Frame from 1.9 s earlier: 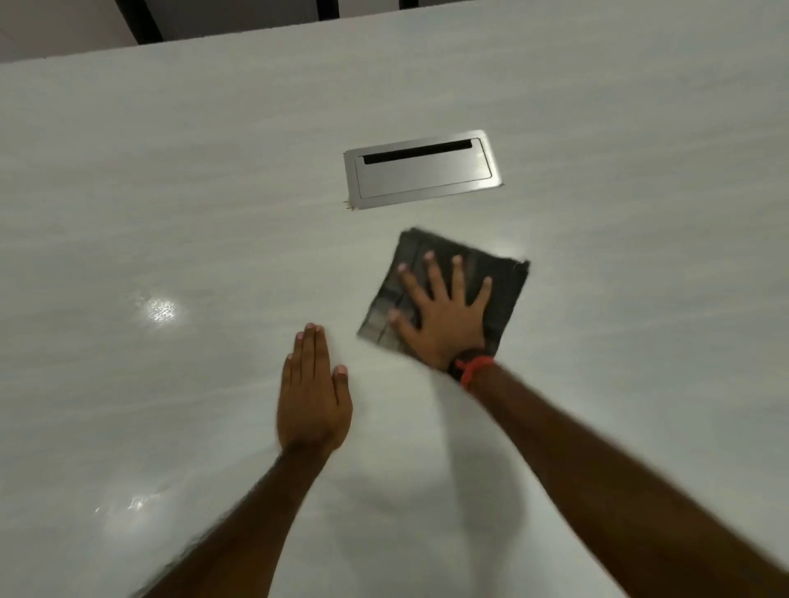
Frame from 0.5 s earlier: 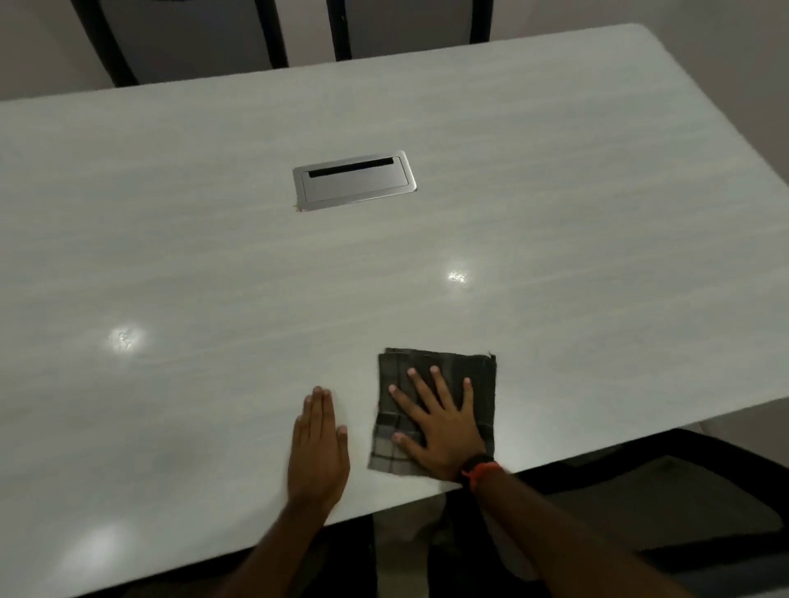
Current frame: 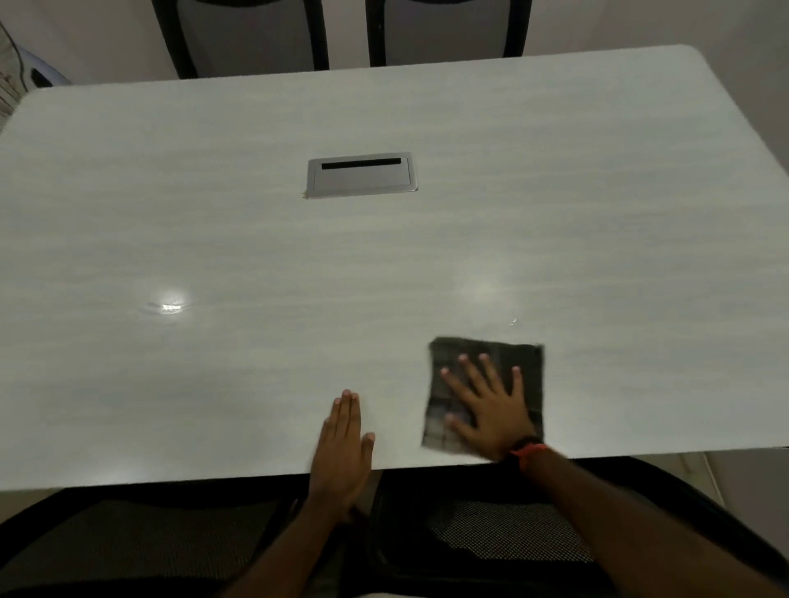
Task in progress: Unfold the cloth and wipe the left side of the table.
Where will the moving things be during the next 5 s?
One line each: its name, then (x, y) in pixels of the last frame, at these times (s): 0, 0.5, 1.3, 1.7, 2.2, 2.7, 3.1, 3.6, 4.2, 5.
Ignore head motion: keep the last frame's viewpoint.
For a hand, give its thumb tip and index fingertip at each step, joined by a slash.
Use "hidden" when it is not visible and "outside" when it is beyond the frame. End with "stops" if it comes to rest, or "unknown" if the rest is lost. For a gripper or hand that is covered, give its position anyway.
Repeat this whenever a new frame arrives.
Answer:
dark grey plaid cloth: (485, 396) (527, 380) (457, 349) (493, 322) (491, 368) (477, 338) (469, 287) (441, 254) (522, 211) (485, 231)
left hand: (368, 431)/(351, 396) (394, 395)/(373, 364) (381, 356)/(368, 327) (380, 356)/(369, 328) (380, 357)/(367, 330) (382, 322)/(372, 298) (384, 281)/(377, 260) (385, 275)/(380, 250) stops
right hand: (448, 414)/(450, 367) (485, 385)/(500, 345) (416, 362)/(427, 325) (448, 319)/(474, 295) (444, 373)/(466, 336) (433, 347)/(451, 310) (430, 299)/(442, 265) (413, 274)/(410, 241) (482, 204)/(507, 186) (451, 235)/(464, 208)

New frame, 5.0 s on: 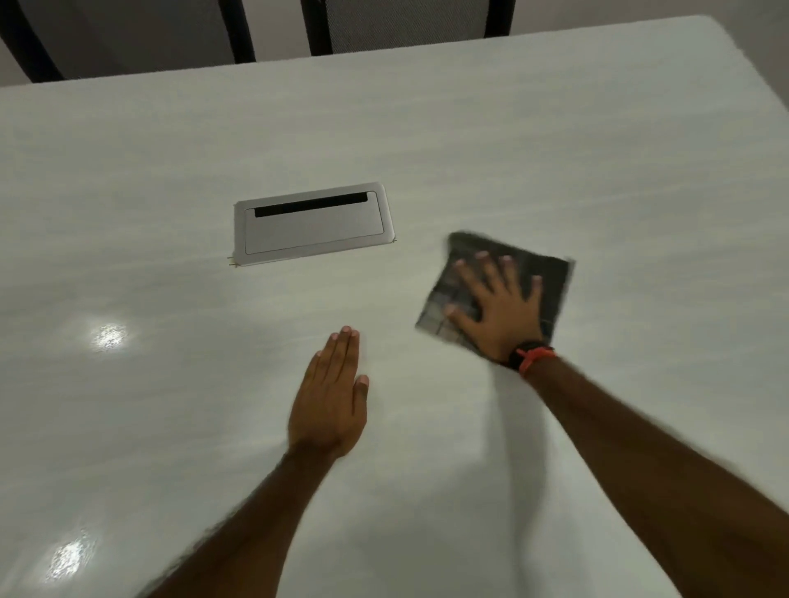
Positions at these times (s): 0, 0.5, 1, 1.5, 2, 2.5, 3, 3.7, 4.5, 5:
dark grey plaid cloth: (497, 300) (555, 344) (641, 480) (656, 531) (723, 554) (670, 501) (692, 536) (737, 428) (718, 320) (626, 261)
left hand: (359, 377)/(350, 335) (359, 376)/(350, 334) (381, 415)/(362, 376) (507, 543)/(460, 487) (568, 551)/(524, 490) (568, 542)/(538, 486) (563, 533)/(531, 486) (593, 506)/(553, 461) (548, 384)/(521, 349) (547, 383)/(524, 348)
right hand: (449, 308)/(462, 264) (507, 332)/(534, 302) (583, 454)/(618, 418) (598, 551)/(598, 480) (663, 572)/(659, 500) (619, 530)/(609, 461) (662, 590)/(630, 515) (683, 442)/(682, 387) (660, 309)/(682, 277) (576, 267)/(587, 231)

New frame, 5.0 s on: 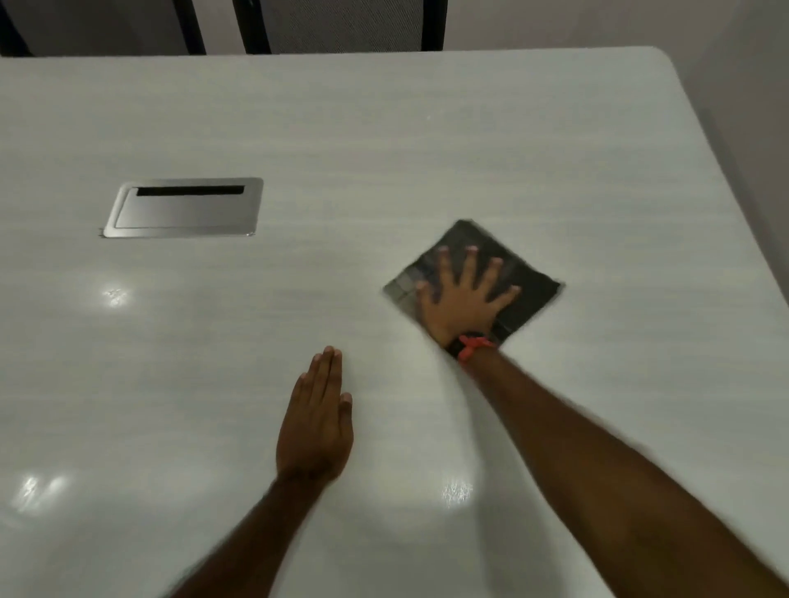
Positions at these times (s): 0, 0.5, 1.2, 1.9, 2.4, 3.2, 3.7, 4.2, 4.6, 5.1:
dark grey plaid cloth: (472, 287) (414, 283) (444, 294) (587, 323) (622, 442) (582, 572) (583, 566) (613, 499) (593, 338) (578, 283)
left hand: (342, 395)/(333, 357) (343, 395)/(334, 356) (341, 395)/(333, 355) (342, 396)/(332, 357) (358, 439)/(344, 395) (429, 587)/(403, 519) (451, 562)/(424, 498) (492, 475)/(465, 427) (511, 402)/(484, 367) (514, 401)/(487, 364)
right hand: (418, 286)/(442, 252) (366, 289)/(385, 252) (404, 305)/(416, 263) (537, 315)/(569, 286) (564, 422)/(596, 390) (517, 575)/(542, 507) (520, 577)/(542, 505) (561, 522)/(564, 452) (543, 353)/(550, 308) (532, 295)/(542, 258)

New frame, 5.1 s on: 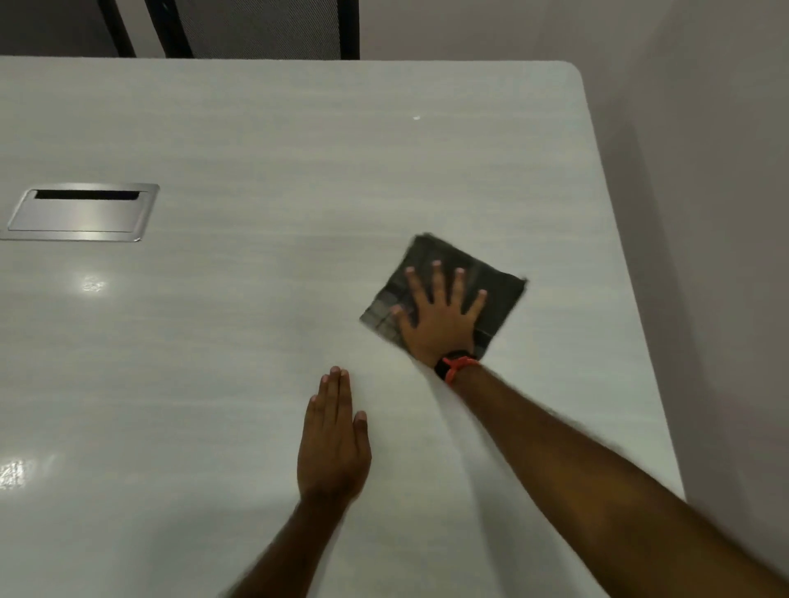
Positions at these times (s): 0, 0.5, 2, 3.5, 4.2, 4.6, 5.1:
dark grey plaid cloth: (444, 300) (423, 284) (525, 369) (537, 316) (531, 373) (536, 407) (578, 419)
left hand: (357, 413)/(340, 376) (357, 413)/(339, 376) (353, 414)/(339, 378) (413, 385)/(395, 345) stops
right hand: (397, 309)/(415, 273) (377, 293)/(399, 258) (480, 373)/(502, 331) (493, 325)/(515, 285) (477, 383)/(502, 336) (483, 411)/(518, 367) (522, 408)/(562, 373)

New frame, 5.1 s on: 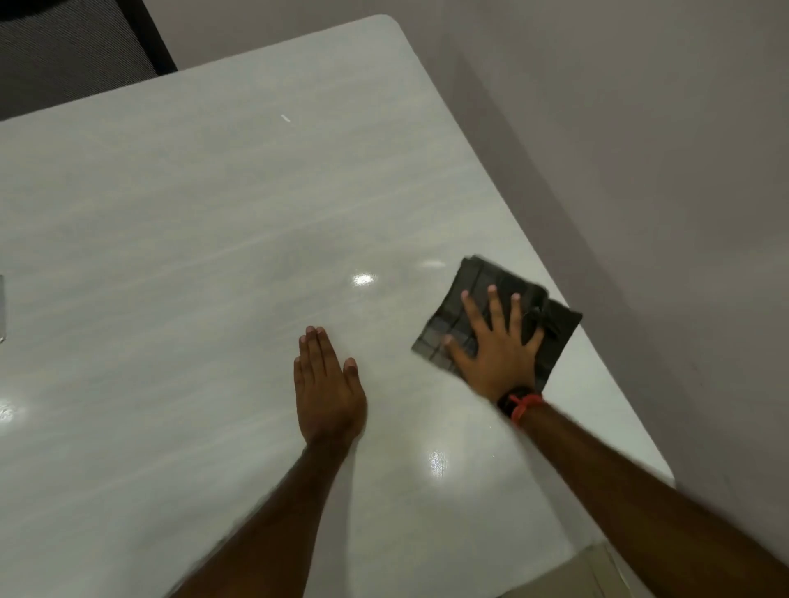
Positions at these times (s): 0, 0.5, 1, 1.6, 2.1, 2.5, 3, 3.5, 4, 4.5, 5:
dark grey plaid cloth: (496, 328) (519, 290) (407, 509) (405, 420) (523, 397) (568, 375) (562, 374) (541, 366) (552, 359) (573, 413) (483, 482)
left hand: (344, 363)/(315, 335) (344, 361)/(315, 334) (258, 519)/(239, 485) (284, 565)/(267, 520) (402, 525)/(385, 481) (443, 527)/(407, 488) (464, 510)/(418, 472) (457, 514)/(421, 473) (429, 523)/(393, 479) (404, 527)/(373, 487) (380, 529)/(349, 506)
right hand: (448, 339)/(471, 296) (472, 284)/(506, 256) (388, 572)/(358, 511) (367, 460)/(362, 401) (470, 417)/(485, 364) (530, 400)/(532, 347) (537, 403)/(532, 350) (502, 396)/(505, 341) (510, 396)/(509, 338) (528, 452)/(523, 391) (454, 549)/(431, 478)

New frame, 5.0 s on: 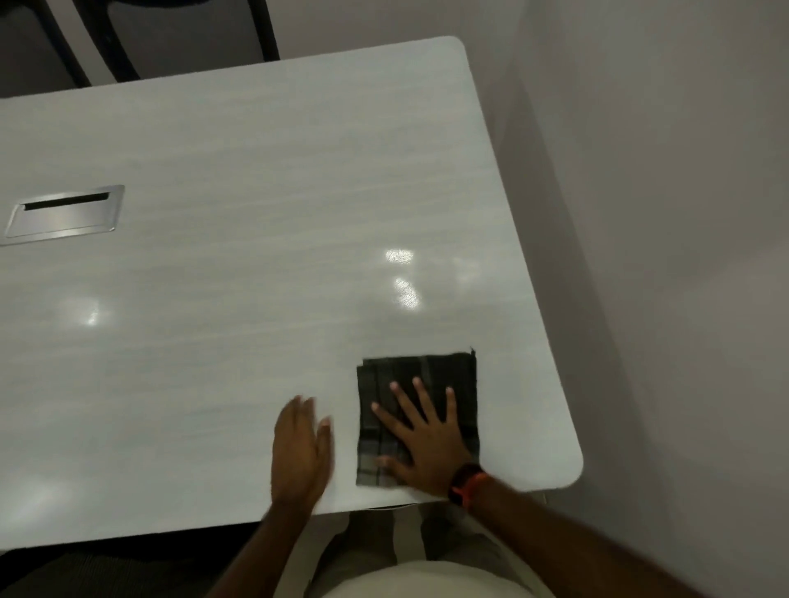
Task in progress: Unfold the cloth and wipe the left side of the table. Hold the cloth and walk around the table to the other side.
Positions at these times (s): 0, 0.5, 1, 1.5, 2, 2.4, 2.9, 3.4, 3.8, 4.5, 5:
dark grey plaid cloth: (418, 420) (445, 441) (442, 442) (460, 442) (464, 480) (389, 505) outside outside outside outside outside
left hand: (325, 420)/(310, 406) (404, 431)/(390, 424) (403, 438)/(400, 432) (404, 444)/(406, 428) (409, 408)/(420, 416) (308, 411)/(324, 407) outside outside outside outside outside
right hand: (378, 458)/(379, 406) (484, 439)/(502, 421) (487, 437)/(500, 424) (501, 441)/(492, 420) (498, 503)/(473, 468) (365, 481)/(356, 482) outside/(81, 577) outside outside outside outside

